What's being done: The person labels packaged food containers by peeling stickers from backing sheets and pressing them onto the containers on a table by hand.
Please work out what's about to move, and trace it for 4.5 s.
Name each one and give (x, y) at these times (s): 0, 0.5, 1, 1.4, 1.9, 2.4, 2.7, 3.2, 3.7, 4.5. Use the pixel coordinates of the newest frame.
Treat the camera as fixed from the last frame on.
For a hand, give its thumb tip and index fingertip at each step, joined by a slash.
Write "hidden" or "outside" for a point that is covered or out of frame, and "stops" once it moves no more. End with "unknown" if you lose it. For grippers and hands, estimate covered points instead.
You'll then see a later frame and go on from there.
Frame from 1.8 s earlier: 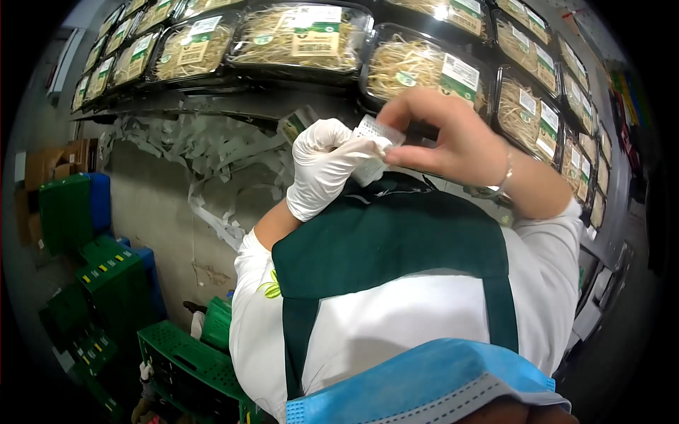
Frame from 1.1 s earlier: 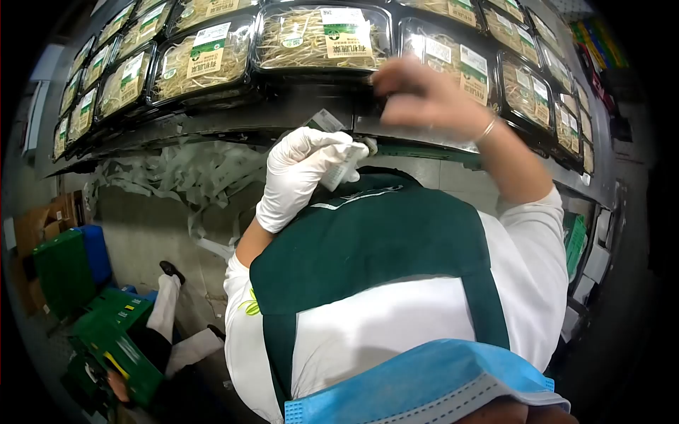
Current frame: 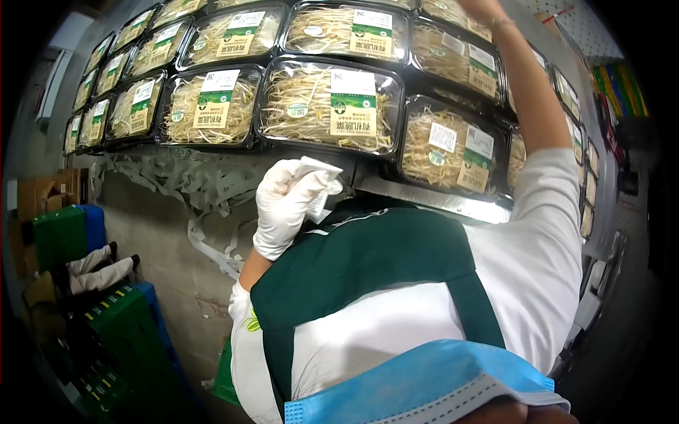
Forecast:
white label backing strip: (320, 185) (296, 187) (211, 239) (185, 233) (199, 195) (209, 175) (201, 177) (189, 182) (144, 204) (112, 212)
left hand: (322, 178)/(324, 167) (291, 178)/(285, 186) (210, 233)/(212, 227) (186, 213)/(180, 216) (195, 183)/(200, 169) (210, 158)/(212, 154) (196, 169)/(199, 165) (180, 168)/(183, 151) (145, 202)/(144, 190) (113, 198)/(112, 204)
right hand: outside (358, 40)/(353, 27) (287, 91)/(303, 77) (193, 240)/(183, 216) (337, 5)/outside outside outside (441, 5)/(444, 1) (144, 152)/(147, 141) (113, 197)/(109, 195)

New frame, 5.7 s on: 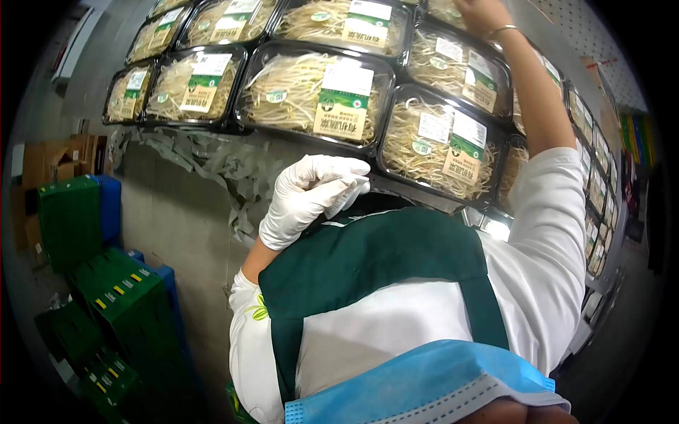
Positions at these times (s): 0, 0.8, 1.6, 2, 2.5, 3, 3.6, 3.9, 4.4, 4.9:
white label backing strip: (348, 191) (172, 200) (179, 211) (209, 206) (186, 167) (201, 163) (194, 143) (202, 158) (146, 167) (120, 187)
left hand: (344, 181)/(350, 173) (157, 174)/(155, 162) (170, 189)/(160, 175) (211, 190)/(217, 175) (188, 146)/(181, 158) (205, 155)/(213, 140) (197, 140)/(195, 130) (200, 151)/(216, 135) (139, 155)/(150, 142) (121, 175)/(121, 168)
right hand: (461, 2)/outside (220, 134)/(228, 119) (181, 217)/(185, 196) (270, 70)/(288, 69) (187, 173)/(186, 150) outside (198, 106)/(197, 87) outside outside (146, 72)/(162, 65)

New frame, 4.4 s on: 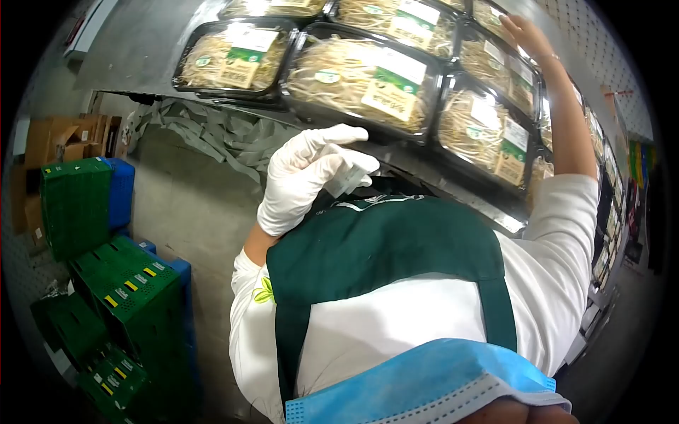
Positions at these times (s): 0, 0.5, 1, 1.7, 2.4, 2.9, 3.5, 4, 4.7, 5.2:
white label backing strip: (348, 175) (236, 186) (231, 158) (257, 114) (266, 115) (171, 144) (118, 163) (160, 125) (153, 118) (163, 129)
small white printed sticker: hidden hidden hidden hidden hidden (207, 48) (216, 45) (223, 43) stops
left hand: (340, 154)/(353, 139) (242, 169)/(243, 159) (237, 135)/(235, 138) (251, 105)/(251, 113) (263, 107)/(272, 94) (170, 138)/(169, 128) (106, 156)/(104, 149) (161, 118)/(160, 123) (158, 104)/(156, 119) (162, 124)/(159, 111)
right hand: (495, 18)/(499, 19) (332, 34)/(355, 38) (244, 145)/(243, 130) (288, 72)/(291, 45) outside (186, 45)/(189, 37) (209, 68)/(212, 31) (167, 100)/(167, 89) (149, 109)/(151, 98) outside

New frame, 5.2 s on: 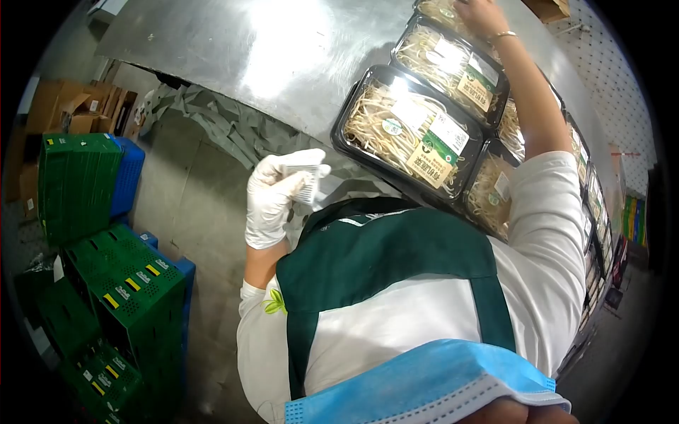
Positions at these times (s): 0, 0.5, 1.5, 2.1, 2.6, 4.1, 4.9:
white label backing strip: (308, 185) (293, 153) hidden hidden (299, 185) (336, 230) (291, 126)
small white printed sticker: hidden (298, 136) (312, 132) stops
left hand: (305, 177)/(303, 159) (294, 136)/(292, 146) (281, 129)/(286, 136) (312, 241)/(302, 237) (292, 234)/(281, 224) (337, 228)/(343, 215) (292, 111)/(288, 118)
right hand: (460, 6)/outside (504, 43)/(501, 21) (535, 244)/(547, 231) (354, 234)/(353, 228) (295, 185)/(296, 183) (345, 227)/(349, 213) (403, 224)/(409, 216)

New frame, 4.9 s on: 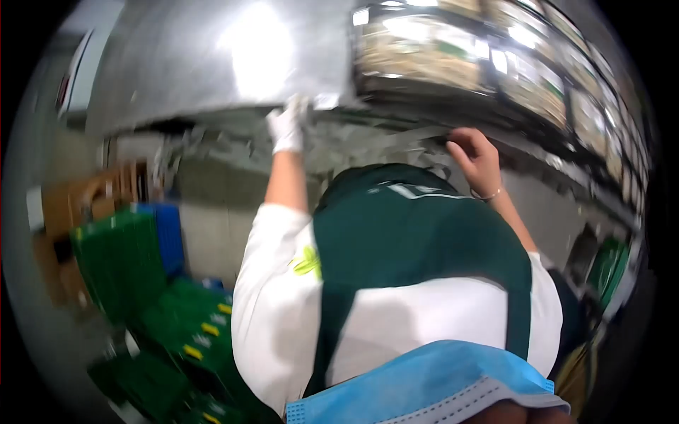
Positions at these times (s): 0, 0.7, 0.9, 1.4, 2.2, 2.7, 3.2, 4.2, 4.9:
black tray of bean sprouts: (422, 51) (416, 46) (426, 48) (347, 93) (485, 375) (438, 405) (435, 380) hidden hidden
black tray of bean sprouts: (424, 5) outside outside outside (517, 383) (433, 411) (427, 392) hidden hidden
black tray of bean sprouts: (527, 83) (493, 73) (482, 51) (501, 59) (458, 416) (418, 417) stops
black tray of bean sprouts: hidden (534, 32) (525, 27) (574, 59) (461, 421) (451, 414) (442, 408) hidden hidden
black tray of bean sprouts: hidden outside outside outside hidden hidden hidden outside (546, 21)
black tray of bean sprouts: hidden hidden hidden hidden hidden hidden hidden (617, 149) (576, 60)
left hand: (297, 93)/(296, 102) outside outside (410, 28)/(387, 15) (518, 378)/(515, 376) (444, 415)/(449, 409) (446, 394)/(448, 385) outside outside
right hand: (453, 146)/(454, 136) (560, 63)/(565, 61) (551, 46)/(550, 44) (581, 49)/(575, 42) outside (419, 422)/(415, 421) (421, 391)/(426, 396) (633, 158)/(636, 166) (608, 60)/(607, 67)

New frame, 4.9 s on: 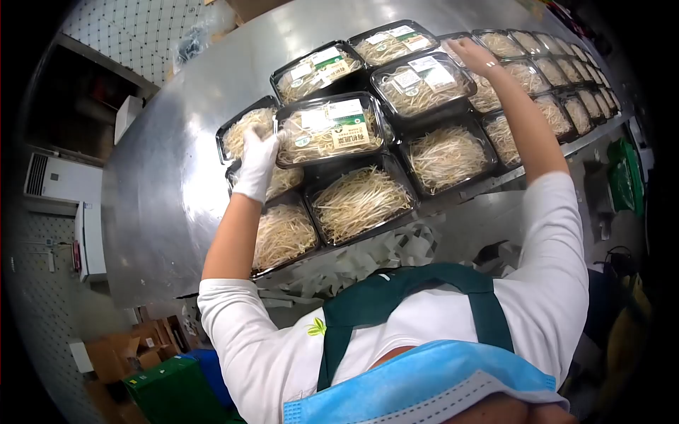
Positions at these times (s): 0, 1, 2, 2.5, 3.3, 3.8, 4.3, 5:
white label backing strip: hidden hidden hidden hidden (350, 304) (258, 279) (284, 345) (267, 331)
black tray of bean sprouts: (329, 129) (536, 134) hidden hidden hidden hidden hidden hidden
black tray of bean sprouts: (316, 72) (459, 204) hidden hidden hidden hidden hidden hidden
black tray of bean sprouts: (422, 85) outside hidden hidden hidden hidden hidden hidden
black tray of bean sprouts: (393, 43) outside hidden hidden hidden hidden hidden hidden
left hand: (278, 129)/(261, 125) (576, 246)/(574, 216) outside outside (374, 295)/(358, 285) (237, 270)/(243, 266) (262, 346)/(269, 339) (256, 327)/(263, 321)
right hand: (446, 40)/(457, 44) outside outside outside (538, 404)/(541, 405) (410, 300)/(411, 292) (260, 268)/(266, 272) (265, 288)/(264, 282)

